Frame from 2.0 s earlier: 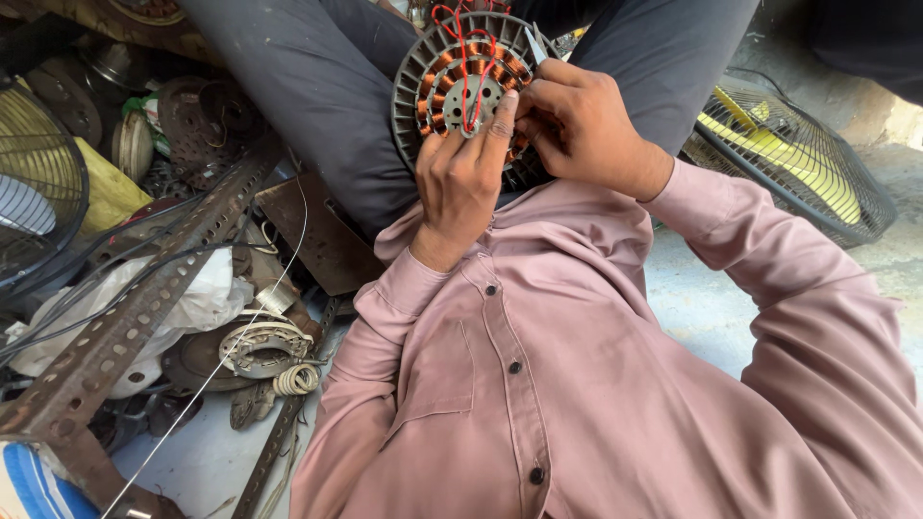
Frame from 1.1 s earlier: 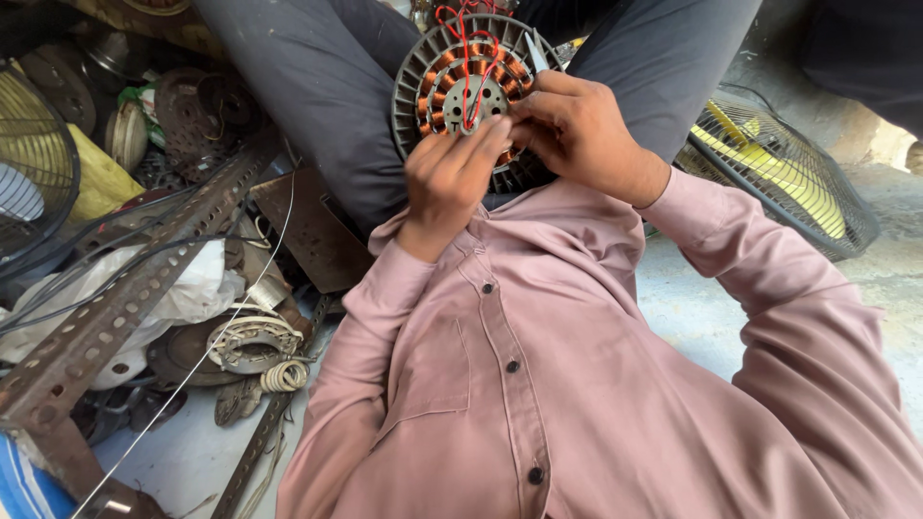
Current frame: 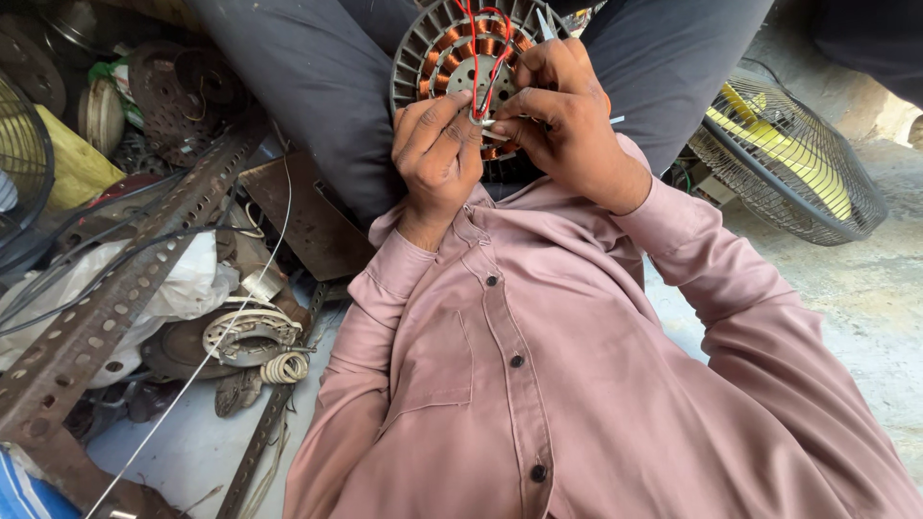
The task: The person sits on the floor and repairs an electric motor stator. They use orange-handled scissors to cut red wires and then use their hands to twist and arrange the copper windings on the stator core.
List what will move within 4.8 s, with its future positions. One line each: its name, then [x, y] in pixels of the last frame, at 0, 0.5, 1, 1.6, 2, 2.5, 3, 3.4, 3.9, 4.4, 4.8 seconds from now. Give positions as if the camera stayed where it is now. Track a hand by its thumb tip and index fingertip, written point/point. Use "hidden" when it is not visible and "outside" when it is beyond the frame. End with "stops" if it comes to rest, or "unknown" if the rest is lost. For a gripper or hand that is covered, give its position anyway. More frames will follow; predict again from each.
motor stator with copper windings in black housing: [476, 84] [474, 84] [470, 87] [469, 86] [466, 88] [464, 86] [459, 85] [461, 84] [455, 85] [456, 93] [465, 96]
long red wire: [472, 20] [470, 21] [467, 26] [465, 26] [466, 33] [463, 34] [459, 35] [460, 38] [455, 40] [455, 36] [462, 39]
left hand: [477, 114]/[473, 99] [479, 117]/[483, 106] [473, 118]/[475, 108] [472, 119]/[475, 113] [471, 120]/[471, 120] [477, 118]/[476, 106] [462, 120]/[472, 105] [461, 121]/[471, 108] [457, 122]/[470, 102] [460, 128]/[472, 117] [448, 129]/[436, 102]
right hand: [497, 132]/[505, 113] [508, 136]/[504, 109] [519, 126]/[507, 107] [491, 134]/[499, 115] [512, 124]/[508, 105] [517, 118]/[504, 103] [496, 128]/[491, 106] [511, 121]/[504, 111] [497, 124]/[495, 112] [496, 132]/[491, 105] [508, 134]/[510, 117]

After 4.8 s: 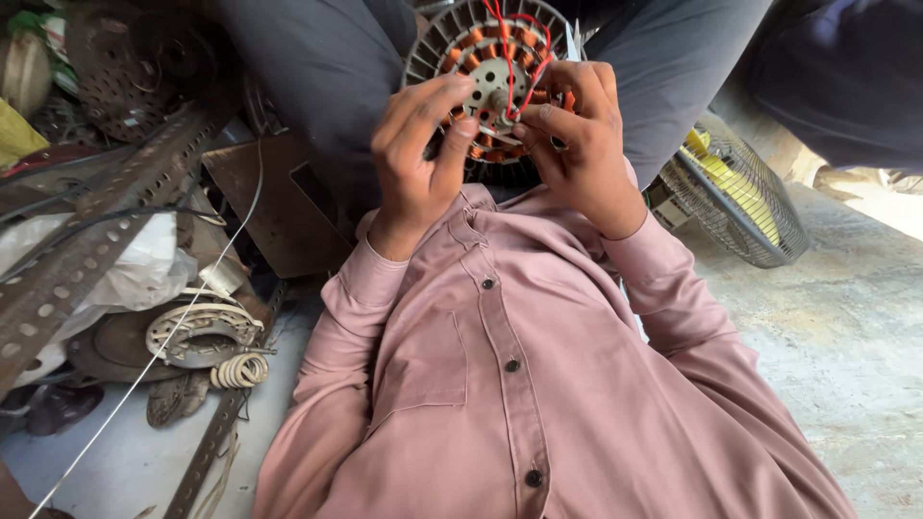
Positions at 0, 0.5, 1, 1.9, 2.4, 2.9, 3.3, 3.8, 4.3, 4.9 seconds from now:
motor stator with copper windings in black housing: [489, 87] [498, 73] [501, 80] [505, 80] [508, 86] [505, 79] [511, 77] [511, 80] [529, 72] [525, 70]
long red wire: [502, 26] [494, 4] [501, 12] [500, 8] [470, 12] [474, 15] [477, 4] [488, 7] outside outside
left hand: [470, 116]/[463, 86] [536, 94]/[539, 61] [534, 96]/[533, 72] [516, 102]/[513, 74] [491, 89]/[509, 73] [514, 120]/[508, 83] [528, 97]/[519, 86] [529, 92]/[511, 77] [538, 92]/[537, 68] [529, 85]/[519, 82]

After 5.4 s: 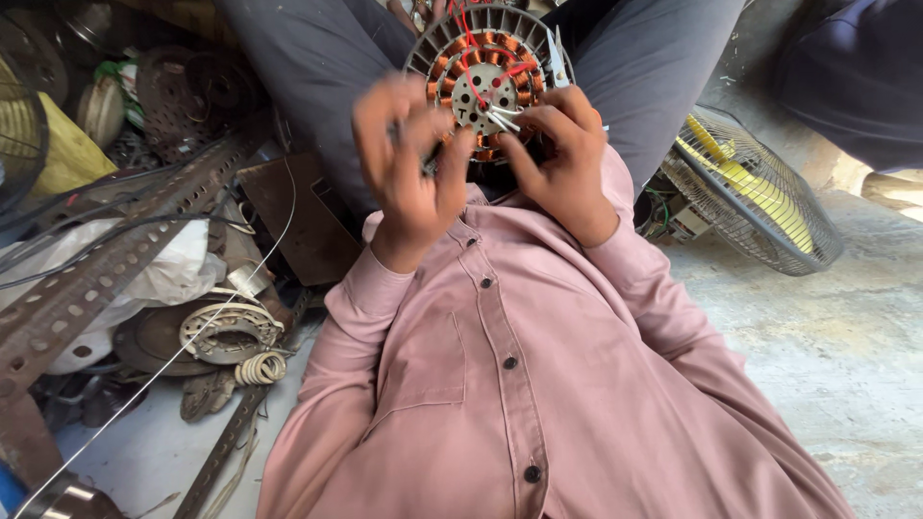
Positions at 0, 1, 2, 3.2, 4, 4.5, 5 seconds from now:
motor stator with copper windings in black housing: [486, 89] [481, 90] [474, 96] [447, 115] stops
orange-handled scissors: [560, 72] [560, 72] [560, 72] [560, 72] [578, 117] [515, 131] [518, 125]
long red wire: [464, 32] [469, 33] [465, 49] [465, 49] [444, 27] [428, 55] [423, 38]
left hand: [464, 126]/[445, 117] [496, 102]/[484, 89] [483, 143]/[498, 120] [475, 135]/[486, 129] [464, 125]/[451, 116] [470, 131]/[457, 122] [441, 132]/[427, 125]
right hand: [505, 140]/[520, 122] [497, 130]/[511, 125] [520, 133]/[525, 115] [549, 118]/[550, 115] [575, 144]/[586, 113] [495, 130]/[518, 98] [502, 135]/[522, 114]

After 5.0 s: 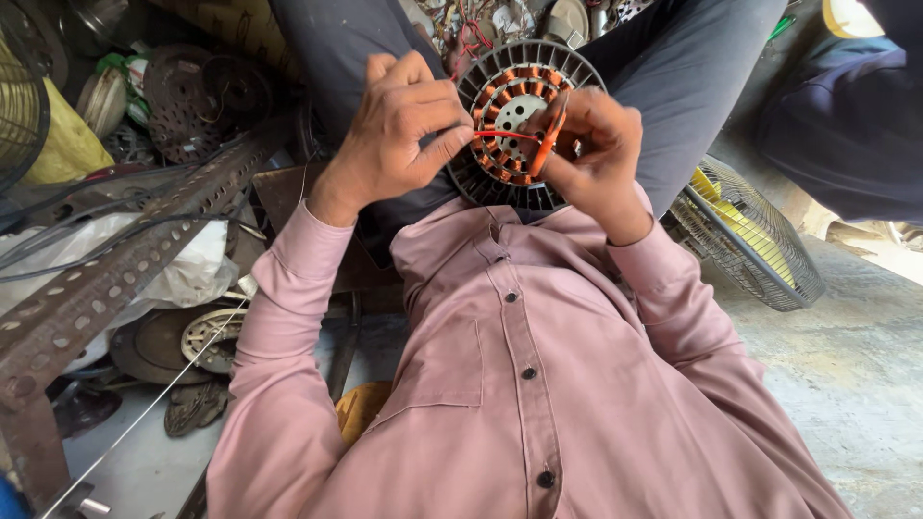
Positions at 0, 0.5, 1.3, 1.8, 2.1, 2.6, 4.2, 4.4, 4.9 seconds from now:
orange-handled scissors: [549, 136] [508, 192] [499, 182] [511, 198] [630, 109] [579, 116] [594, 162] stops
long red wire: [469, 46] [457, 49] [465, 43] [461, 55] [375, 89] [382, 112] [454, 110] [453, 100] [375, 99]
left hand: [477, 136]/[462, 129] [486, 139]/[472, 140] [487, 127]/[473, 135] [458, 126]/[452, 143] [235, 202]/[250, 188] [329, 201]/[332, 212] [476, 12]/[481, 7] [468, 30]/[474, 23] [507, 139]/[506, 131]
right hand: [533, 144]/[556, 125] [496, 229]/[495, 210] [486, 220]/[493, 201] [502, 238]/[511, 221] [598, 137]/[638, 127] [577, 159]/[602, 150] outside outside [535, 136]/[540, 123]

